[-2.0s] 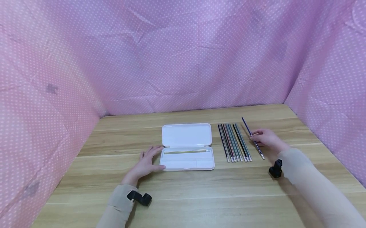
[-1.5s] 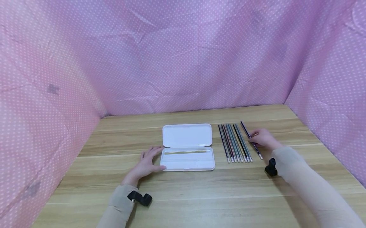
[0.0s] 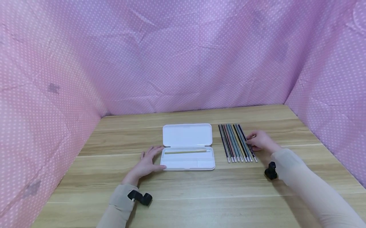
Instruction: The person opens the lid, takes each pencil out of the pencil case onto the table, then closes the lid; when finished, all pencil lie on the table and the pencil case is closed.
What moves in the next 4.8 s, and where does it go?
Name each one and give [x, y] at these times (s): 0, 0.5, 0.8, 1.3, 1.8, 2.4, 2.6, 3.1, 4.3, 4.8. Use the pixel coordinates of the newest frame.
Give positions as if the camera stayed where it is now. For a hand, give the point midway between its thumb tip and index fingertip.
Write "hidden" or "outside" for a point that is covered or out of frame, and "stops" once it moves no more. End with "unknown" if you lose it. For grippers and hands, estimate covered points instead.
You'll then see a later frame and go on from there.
right hand: [247, 143] [247, 142] [247, 140] [240, 132] [219, 132] [193, 143] [188, 149] [185, 157] [187, 160] [185, 157]

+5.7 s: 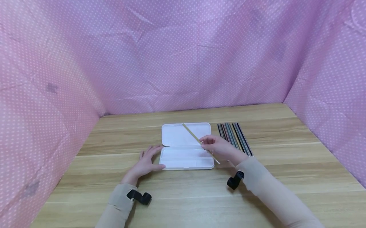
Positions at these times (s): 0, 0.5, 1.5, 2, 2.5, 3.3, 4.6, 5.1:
yellow pencil: [201, 144] [222, 140] [254, 137] [252, 140] [250, 140] [249, 141] hidden [248, 141]
right hand: [199, 145] [220, 140] [252, 136] [250, 139] [249, 140] [249, 141] [212, 122] [188, 129]

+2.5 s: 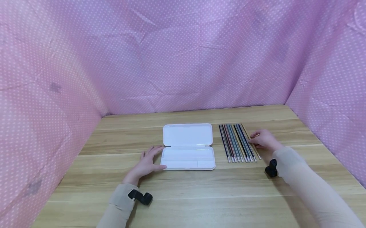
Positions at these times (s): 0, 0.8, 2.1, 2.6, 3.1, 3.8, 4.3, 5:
white pencil case: [188, 147] [188, 147] [188, 147] [188, 147] [188, 148] [187, 154] [188, 157] hidden
right hand: [250, 141] [250, 142] [213, 123] [189, 130] [188, 130] [189, 148] [191, 164] unknown

